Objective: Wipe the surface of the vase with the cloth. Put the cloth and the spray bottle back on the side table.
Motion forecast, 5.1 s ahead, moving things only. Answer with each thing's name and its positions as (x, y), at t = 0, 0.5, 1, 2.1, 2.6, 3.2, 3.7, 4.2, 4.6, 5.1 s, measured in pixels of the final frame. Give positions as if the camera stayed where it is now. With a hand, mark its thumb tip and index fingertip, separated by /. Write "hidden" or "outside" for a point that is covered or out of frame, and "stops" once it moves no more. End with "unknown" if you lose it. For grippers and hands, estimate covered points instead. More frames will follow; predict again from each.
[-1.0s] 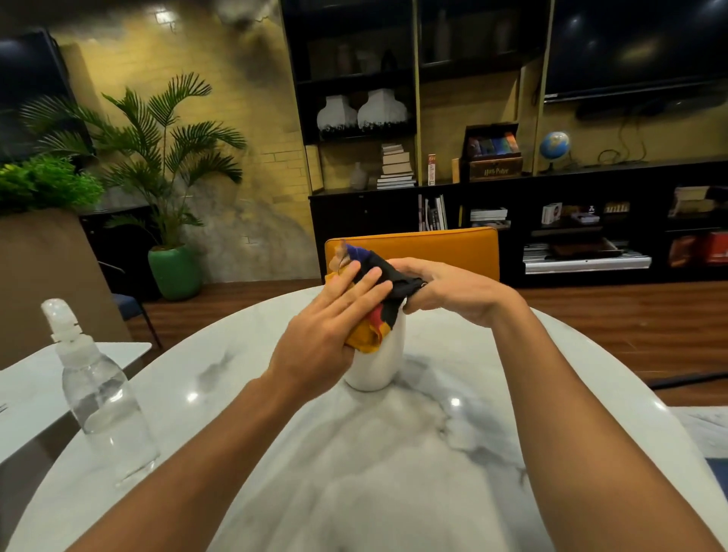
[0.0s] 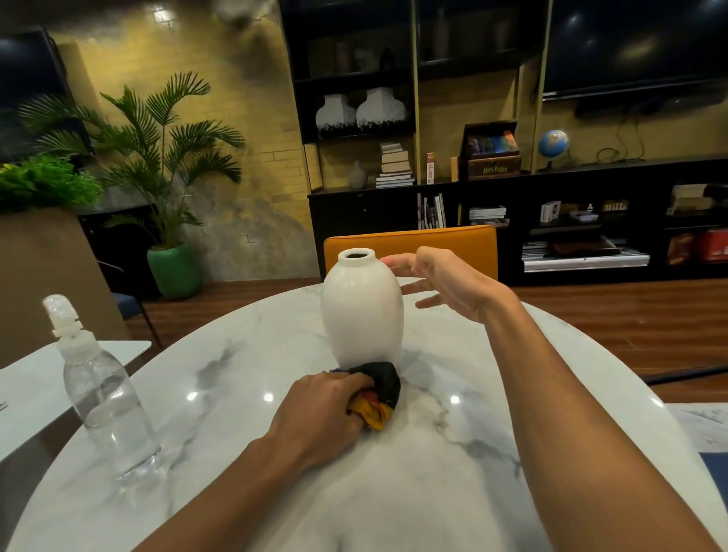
multicolored cloth: (373, 393) (383, 343) (370, 290) (209, 201) (236, 220) (192, 252) (129, 253) outside outside outside
clear spray bottle: (105, 396) (105, 396) (105, 396) (105, 396) (105, 396) (105, 396) (87, 387) outside outside outside
left hand: (359, 405)/(379, 377) (377, 333)/(384, 318) (360, 280)/(372, 269) (181, 155)/(224, 169) (130, 238)/(134, 243) (117, 360)/(71, 344) (89, 349)/(92, 348) outside outside outside
right hand: (407, 263)/(377, 263) (403, 245)/(390, 251) (417, 214)/(399, 237) (282, 198)/(237, 202) (252, 179)/(256, 210) (209, 217)/(212, 242) (140, 223)/(155, 245) outside outside outside

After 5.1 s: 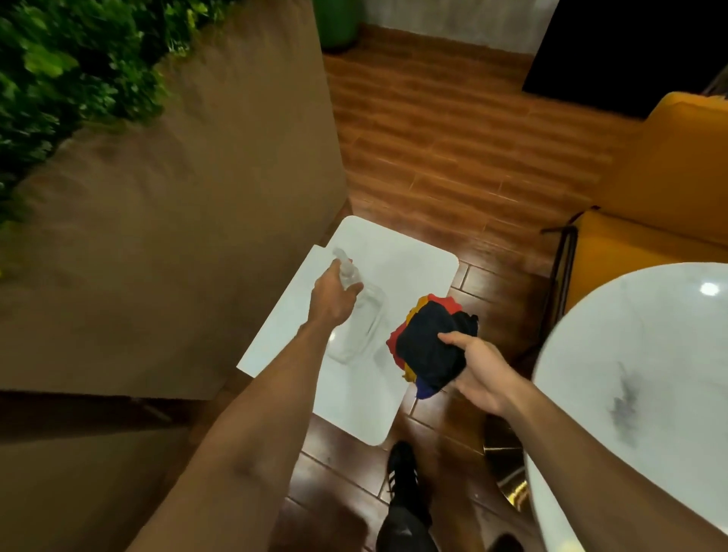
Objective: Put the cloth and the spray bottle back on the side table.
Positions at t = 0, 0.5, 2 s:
multicolored cloth: (430, 344) (392, 336) (340, 324)
left hand: (363, 281)/(350, 264) (335, 301)/(312, 283) (362, 345)/(357, 329)
right hand: (436, 334)/(434, 332) (400, 322)/(397, 323) (408, 340)/(406, 327)

